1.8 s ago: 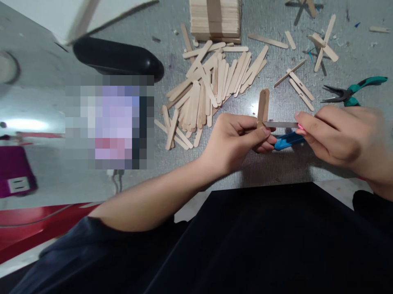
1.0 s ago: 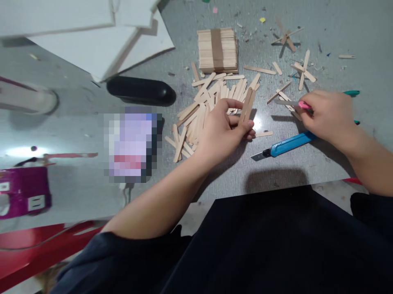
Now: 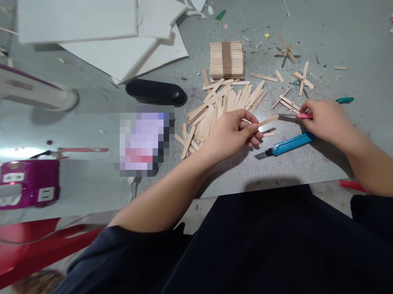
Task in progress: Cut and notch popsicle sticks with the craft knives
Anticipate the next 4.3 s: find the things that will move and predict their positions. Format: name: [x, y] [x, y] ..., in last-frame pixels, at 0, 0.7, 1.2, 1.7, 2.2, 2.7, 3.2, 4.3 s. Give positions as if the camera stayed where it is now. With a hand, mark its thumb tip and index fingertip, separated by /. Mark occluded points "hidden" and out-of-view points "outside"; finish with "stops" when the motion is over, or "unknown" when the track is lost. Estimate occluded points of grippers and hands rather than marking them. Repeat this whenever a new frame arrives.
pink craft knife: [301, 116] [301, 116] [303, 108] [294, 113] [272, 134] [301, 127] [300, 129] [305, 112]
notched popsicle stick pair: [264, 123] [257, 109] [256, 118] [268, 68] [282, 5] stops
notched popsicle stick pair: [267, 134] [267, 134] [267, 134] [267, 134] [276, 123] [280, 121] [273, 129] [281, 117]
left hand: [256, 126]/[256, 126] [252, 113]/[249, 115] [248, 116]/[246, 122] unknown
right hand: [303, 117]/[301, 113] [303, 113]/[306, 117] [305, 109]/[302, 109] [296, 115]/[294, 114] [270, 136]/[271, 138] [289, 125]/[288, 118] [283, 127]/[283, 131] [284, 116]/[285, 120]

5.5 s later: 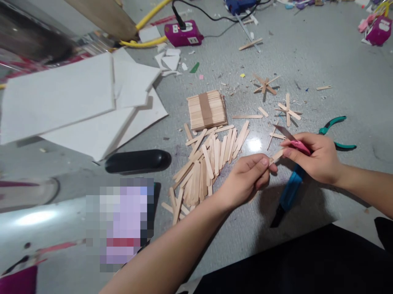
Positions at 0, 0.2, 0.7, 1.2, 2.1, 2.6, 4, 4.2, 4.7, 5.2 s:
pink craft knife: [297, 145] [298, 146] [299, 142] [292, 188] [306, 143] [309, 147] [291, 167] [289, 168] [288, 174] [289, 170]
notched popsicle stick pair: [276, 157] [275, 157] [275, 153] [275, 153] [277, 150] [277, 163] [255, 159] [258, 160] [260, 159] [262, 159]
left hand: [273, 157]/[274, 173] [272, 156]/[274, 170] [271, 154]/[270, 164] [275, 156]/[278, 160] [273, 160]/[276, 157] [276, 166]/[278, 185] [243, 172]/[242, 197] [247, 174]/[247, 196] unknown
right hand: [280, 153]/[279, 151] [281, 151]/[281, 152] [283, 145]/[285, 145] [278, 174]/[286, 160] [285, 149]/[281, 138] [283, 155]/[286, 160] [281, 179]/[289, 177] [279, 181]/[288, 179] [283, 183]/[296, 179] [285, 177]/[297, 175]

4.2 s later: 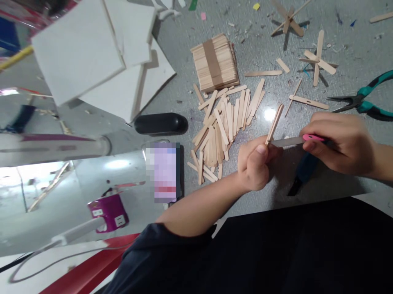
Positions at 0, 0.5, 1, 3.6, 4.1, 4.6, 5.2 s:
pink craft knife: [310, 138] [306, 144] [309, 140] [328, 119] [330, 117] [327, 113] [302, 141]
notched popsicle stick pair: [273, 127] [276, 127] [278, 127] [299, 133] [301, 132] [293, 128] [286, 126]
right hand: [296, 151]/[306, 150] [300, 153]/[315, 151] [303, 148]/[317, 147] [294, 120]/[315, 138] [296, 120]/[316, 137] [313, 116]/[306, 123] [294, 144]/[310, 145]

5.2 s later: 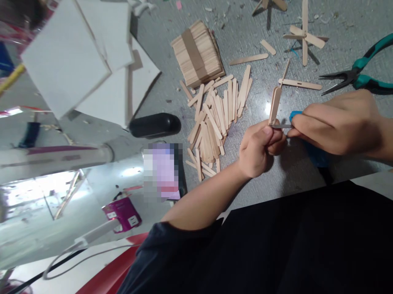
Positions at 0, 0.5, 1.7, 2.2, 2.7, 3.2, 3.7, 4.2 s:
notched popsicle stick pair: [274, 110] [278, 109] [283, 111] [282, 114] stops
left hand: [274, 116]/[263, 146] [269, 119]/[266, 148] [278, 121]/[275, 147] [284, 138]/[280, 145] [292, 136]/[275, 149] [295, 135]/[272, 149] [298, 141]/[273, 149] [296, 138]/[275, 150]
right hand: [287, 130]/[306, 130] [300, 125]/[295, 123] [303, 123]/[308, 130] [304, 124]/[310, 134] [298, 132]/[310, 141] [293, 130]/[313, 139] [298, 132]/[312, 138] [300, 130]/[313, 140]

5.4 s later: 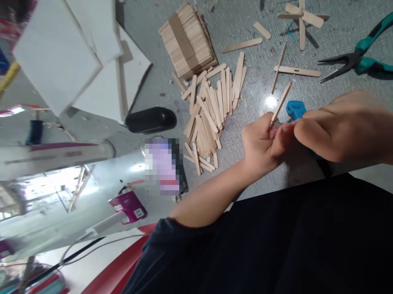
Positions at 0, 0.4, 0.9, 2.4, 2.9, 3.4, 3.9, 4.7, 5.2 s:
pink craft knife: hidden hidden [306, 89] [298, 77] stops
blue utility knife: [310, 140] [310, 140] [310, 140] [312, 95] [332, 24] [306, 55] [292, 82] [293, 92] [294, 87]
notched popsicle stick pair: [280, 105] [277, 103] [259, 86] hidden [295, 117] [297, 129] [303, 129] [302, 130] [299, 130]
left hand: [293, 129]/[271, 143] [297, 116]/[266, 140] [270, 93]/[254, 127] unknown
right hand: [302, 120]/[304, 136] [299, 117]/[295, 130] [300, 89]/[297, 93] [315, 106]/[306, 96] [288, 106]/[299, 107] [289, 117]/[304, 109] [300, 109]/[307, 103] [290, 122]/[305, 121] [290, 116]/[304, 114]

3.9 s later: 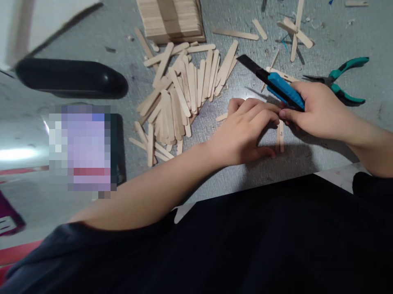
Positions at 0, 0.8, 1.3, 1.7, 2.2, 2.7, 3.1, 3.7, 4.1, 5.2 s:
blue utility knife: [280, 87] [283, 94] [285, 89] [281, 94] [278, 98] [276, 97] [278, 100] [278, 102] [280, 100] [280, 95]
notched popsicle stick pair: [281, 134] [281, 134] [277, 135] [277, 133] [277, 134] [277, 135] [277, 134] [274, 137] [273, 135] [271, 138]
left hand: [276, 153]/[276, 125] [281, 148]/[283, 121] [280, 152]/[279, 122] [280, 151]/[280, 124] [283, 150]/[281, 116] [275, 123]/[277, 118] [267, 118]/[272, 117] [279, 154]/[276, 118] [273, 147]/[276, 115] [262, 126]/[267, 126]
right hand: [281, 115]/[288, 111] [273, 124]/[285, 126] [273, 118]/[285, 119] [272, 126]/[284, 122] [272, 131]/[287, 127] [272, 129]/[283, 123] [275, 128]/[286, 128] [276, 127]/[285, 129] [272, 133]/[284, 126] [268, 127]/[282, 117]

